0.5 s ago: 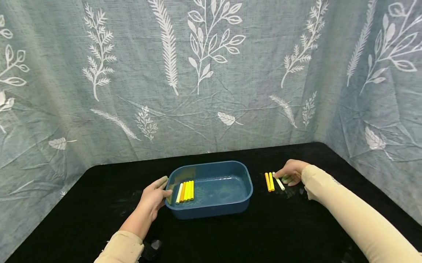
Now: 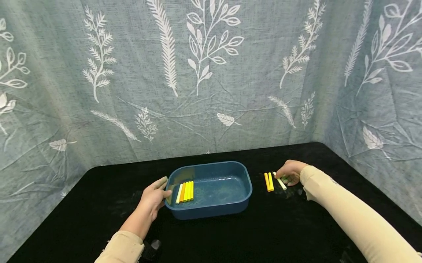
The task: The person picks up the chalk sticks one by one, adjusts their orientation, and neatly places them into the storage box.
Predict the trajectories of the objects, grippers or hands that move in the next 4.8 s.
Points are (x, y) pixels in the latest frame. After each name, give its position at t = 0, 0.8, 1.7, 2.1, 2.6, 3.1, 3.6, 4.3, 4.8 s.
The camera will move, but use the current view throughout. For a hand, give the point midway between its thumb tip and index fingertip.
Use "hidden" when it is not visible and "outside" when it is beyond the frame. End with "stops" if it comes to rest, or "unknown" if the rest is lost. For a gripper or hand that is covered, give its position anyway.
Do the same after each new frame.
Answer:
pale cream chalk stick: (280, 181) (283, 165) (259, 153) (244, 154) (231, 157) (218, 160) (205, 168) (198, 188) (199, 188)
right hand: (266, 176) (269, 163) (247, 149) (233, 151) (221, 153) (208, 156) (197, 165) (190, 183) (189, 183)

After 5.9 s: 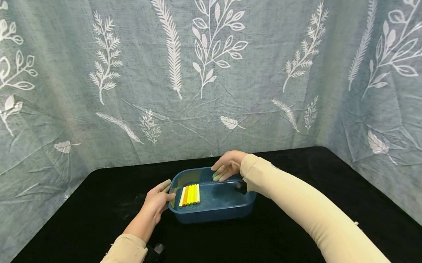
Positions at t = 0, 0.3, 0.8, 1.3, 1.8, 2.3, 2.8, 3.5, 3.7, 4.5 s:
yellow chalk stick: (272, 186) (272, 186) (272, 186) (272, 186) (272, 186) (272, 186) (277, 185) (279, 183) (280, 182) (277, 170)
right hand: (205, 169) (218, 164) (238, 163) (255, 167) (265, 174) (264, 178) (263, 180) (265, 178) (267, 177) (264, 165)

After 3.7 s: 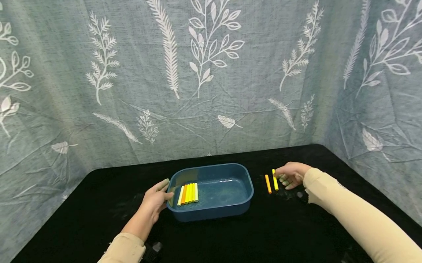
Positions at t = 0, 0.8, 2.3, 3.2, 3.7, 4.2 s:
yellow chalk stick: (275, 180) (272, 168) (222, 166) (204, 183) (201, 191) (199, 191)
right hand: (264, 176) (262, 164) (214, 162) (196, 179) (194, 186) (193, 185)

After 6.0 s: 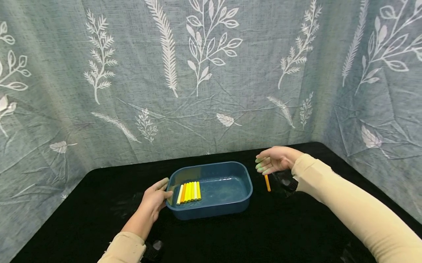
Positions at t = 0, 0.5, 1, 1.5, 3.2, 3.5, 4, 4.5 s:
orange chalk stick: (268, 183) (268, 183) (268, 183) (268, 183) (280, 181) (288, 180) (288, 180) (283, 174)
right hand: (247, 158) (255, 166) (256, 169) (254, 175) (275, 182) (278, 182) (272, 180) (268, 170)

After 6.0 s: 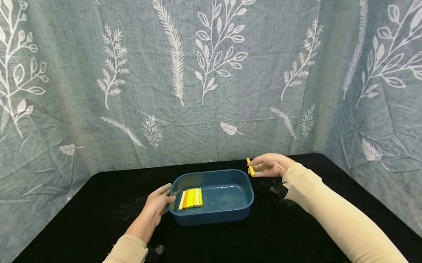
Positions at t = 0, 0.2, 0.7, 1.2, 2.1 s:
orange chalk stick: (251, 167) (244, 168) (226, 177) (215, 184) hidden
right hand: (239, 163) (233, 164) (217, 173) (205, 180) unknown

